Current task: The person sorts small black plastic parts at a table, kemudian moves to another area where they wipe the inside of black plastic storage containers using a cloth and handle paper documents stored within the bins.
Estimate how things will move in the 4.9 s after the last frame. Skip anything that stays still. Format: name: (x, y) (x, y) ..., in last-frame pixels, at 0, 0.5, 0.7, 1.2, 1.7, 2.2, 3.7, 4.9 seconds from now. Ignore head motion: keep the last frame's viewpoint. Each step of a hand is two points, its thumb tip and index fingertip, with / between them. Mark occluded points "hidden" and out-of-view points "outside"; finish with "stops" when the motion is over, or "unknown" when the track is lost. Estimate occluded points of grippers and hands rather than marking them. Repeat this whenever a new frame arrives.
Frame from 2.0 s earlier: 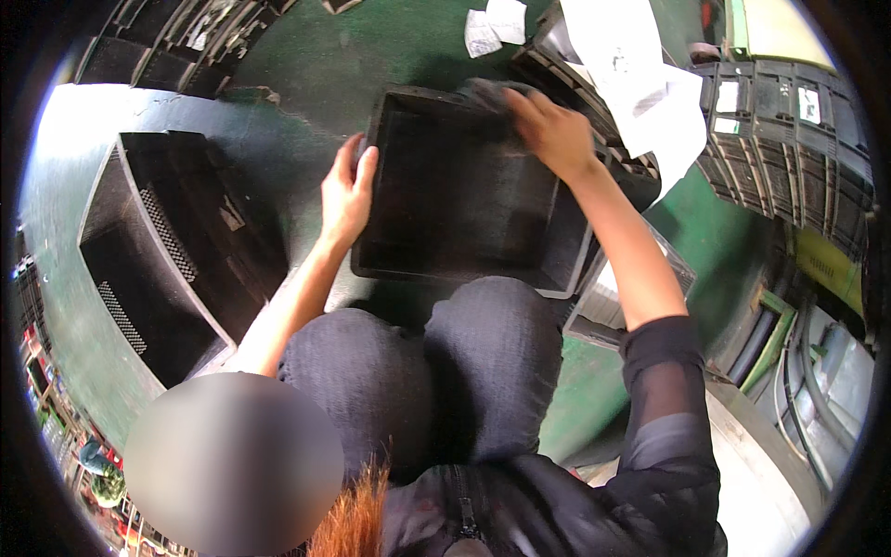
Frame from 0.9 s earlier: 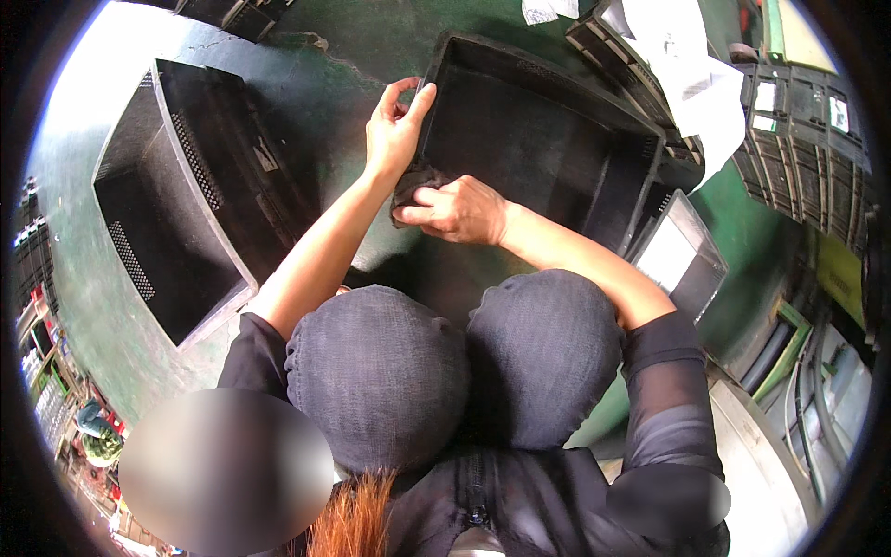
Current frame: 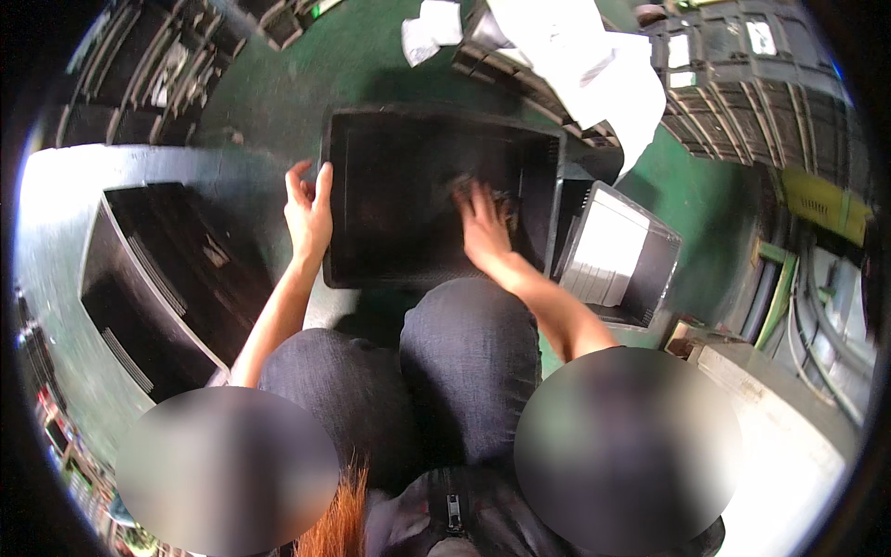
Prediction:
grey cleaning cloth: (482, 203) (354, 190) (323, 218) (206, 381) (215, 342) (185, 276) (230, 183) (213, 149)
black plastic bin: (440, 199) (452, 201) (452, 201) (452, 201) (452, 201) (474, 190) hidden hidden
white printed paper sheet: (633, 97) (633, 97) (628, 81) (437, 196) (420, 197) (440, 184) hidden hidden
left hand: (328, 172)/(309, 161) (355, 215)/(357, 181) (303, 234)/(311, 175) (147, 442)/(139, 326) (210, 369)/(180, 300) (145, 308)/(138, 254) (209, 145)/(234, 65) (225, 114)/(236, 47)
right hand: (469, 220)/(458, 191) (599, 162)/(602, 137) (614, 153)/(631, 127) (414, 243)/(405, 241) (488, 175)/(513, 141) (504, 65)/(507, 89) unknown

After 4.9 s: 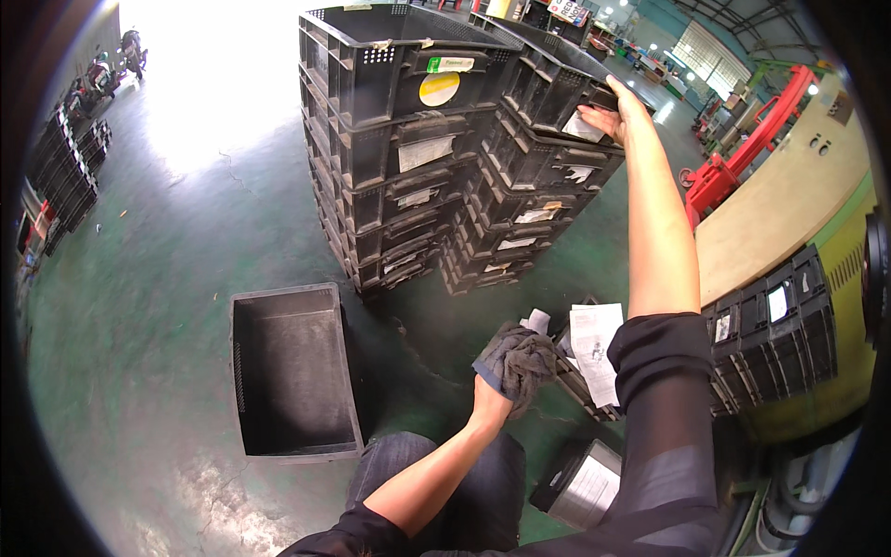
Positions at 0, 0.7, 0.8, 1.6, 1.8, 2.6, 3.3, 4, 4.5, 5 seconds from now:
grey cleaning cloth: (517, 362) (511, 359) (501, 358) (514, 366) (514, 368) (549, 391) (558, 400) (545, 395) (534, 402) (547, 389)
black plastic bin: (582, 483) (582, 483) (582, 483) (582, 483) (582, 483) (582, 483) (582, 483) (582, 483) (582, 483) (554, 473)
white paper sheet with printed table: (590, 486) (590, 486) (590, 486) (590, 486) (590, 486) (590, 486) (550, 468) (619, 486) (603, 368) (620, 371)
left hand: (535, 359)/(537, 341) (521, 355)/(523, 336) (514, 350)/(519, 333) (509, 349)/(515, 338) (514, 351)/(521, 344) (556, 377)/(555, 367) (564, 388)/(563, 379) (549, 384)/(544, 370) (532, 395)/(528, 377) (544, 379)/(539, 363)
right hand: (605, 74)/(601, 92) (609, 75)/(600, 95) (618, 72)/(610, 94) (618, 176)/(615, 113) (628, 350)/(634, 313) (558, 489)/(577, 492) (572, 484)/(576, 488) (667, 481)/(663, 478) (635, 345)/(642, 342) (542, 520)/(549, 509)

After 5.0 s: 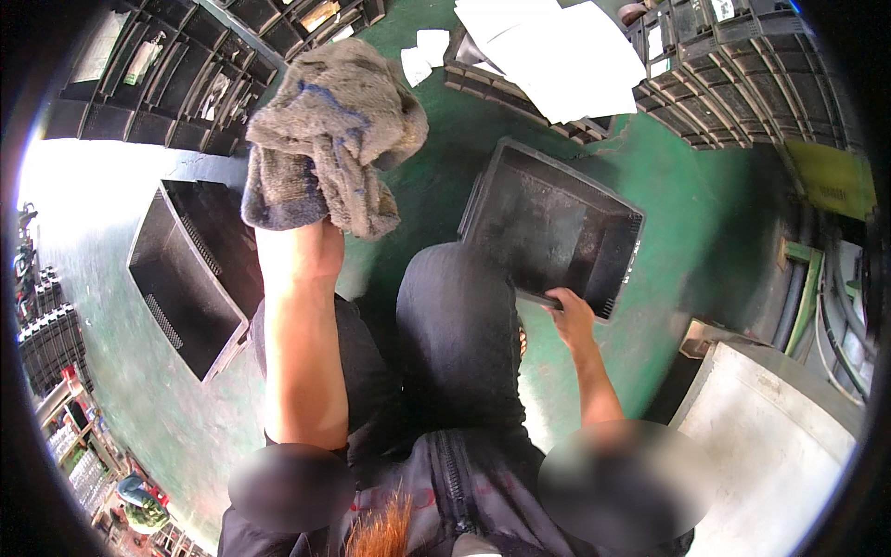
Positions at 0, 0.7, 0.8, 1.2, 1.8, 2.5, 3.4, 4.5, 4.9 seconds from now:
grey cleaning cloth: (331, 136) (323, 136) (329, 135) (277, 143) (199, 172) (399, 214) hidden (372, 186) (437, 150)
black plastic bin: (553, 230) (608, 278) (601, 281) (658, 251) (384, 166) (389, 186) (399, 193) (418, 174) (402, 178)
small white label: hidden (582, 313) (599, 296) (585, 268) (534, 221) (449, 152) (407, 189) hidden hidden
left hand: (288, 130)/(297, 104) (272, 129)/(292, 98) (277, 127)/(294, 99) (231, 145)/(250, 111) (163, 140)/(170, 134) (424, 159)/(415, 171) (351, 162)/(329, 152) (344, 237)/(337, 238) (332, 206)/(314, 200)
right hand: (544, 308)/(549, 290) (645, 309)/(626, 299) (630, 305)/(610, 295) (682, 294)/(660, 278) (404, 218)/(400, 212) (462, 185)/(445, 174) (441, 197)/(455, 191) (374, 222)/(375, 212) (433, 164)/(450, 135)

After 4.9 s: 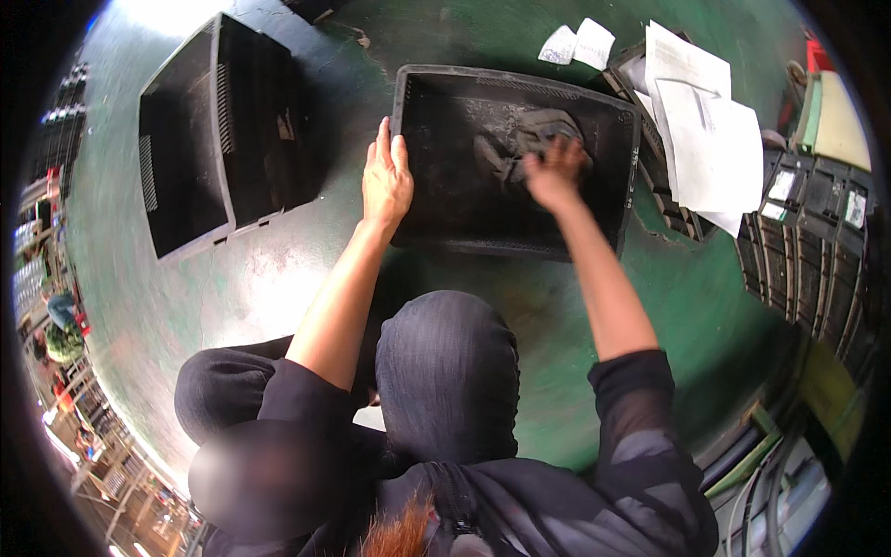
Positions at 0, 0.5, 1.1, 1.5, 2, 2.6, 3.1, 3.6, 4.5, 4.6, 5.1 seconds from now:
grey cleaning cloth: (536, 143) (566, 143) (555, 145) (545, 228) (475, 119) (540, 217) (568, 218) (390, 84) (510, 255) (472, 235) (464, 85)
black plastic bin: (512, 163) (514, 160) (515, 162) (514, 161) (517, 162) (521, 168) (522, 165) (526, 168) (532, 187) (533, 179) (538, 177)
left hand: (402, 138)/(384, 119) (410, 140)/(399, 113) (414, 137)/(400, 109) (412, 133)/(400, 104) (405, 128)/(403, 101) (415, 129)/(413, 106) (423, 134)/(413, 106) (421, 138)/(412, 112) (424, 133)/(417, 112) (406, 129)/(418, 130) (398, 133)/(448, 140)
right hand: (526, 155)/(557, 138) (555, 162)/(580, 141) (555, 166)/(558, 136) (548, 236)/(538, 227) (452, 130)/(440, 113) (530, 228)/(514, 224) (582, 209)/(587, 188) (396, 81)/(383, 72) (484, 287)/(483, 277) (437, 265)/(435, 250) (463, 74)/(470, 64)

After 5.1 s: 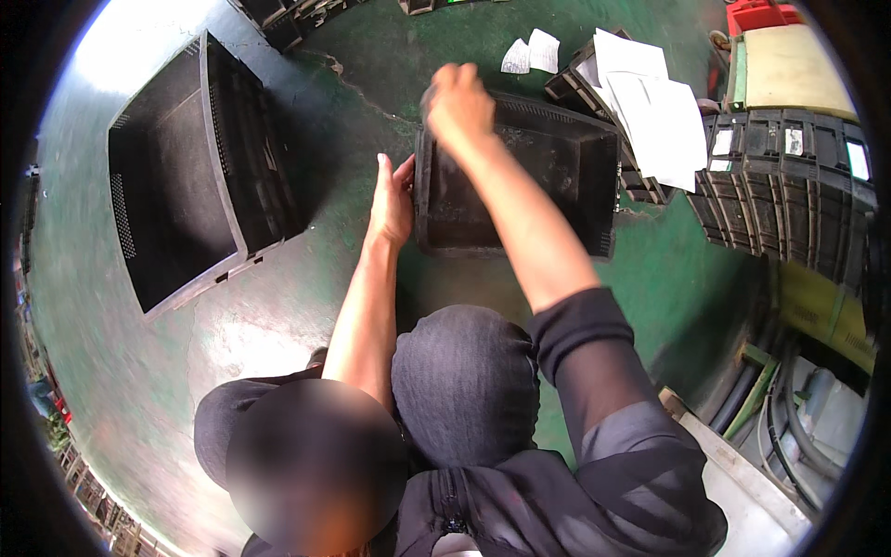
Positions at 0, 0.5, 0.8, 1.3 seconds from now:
grey cleaning cloth: (443, 100) (500, 154) (548, 177) (559, 164)
left hand: (383, 153)/(427, 155) (417, 154)/(395, 147) (422, 154)/(403, 146) (425, 156)/(406, 145)
right hand: (441, 89)/(446, 80) (518, 175)/(502, 140) (538, 205)/(562, 183) (553, 191)/(566, 181)

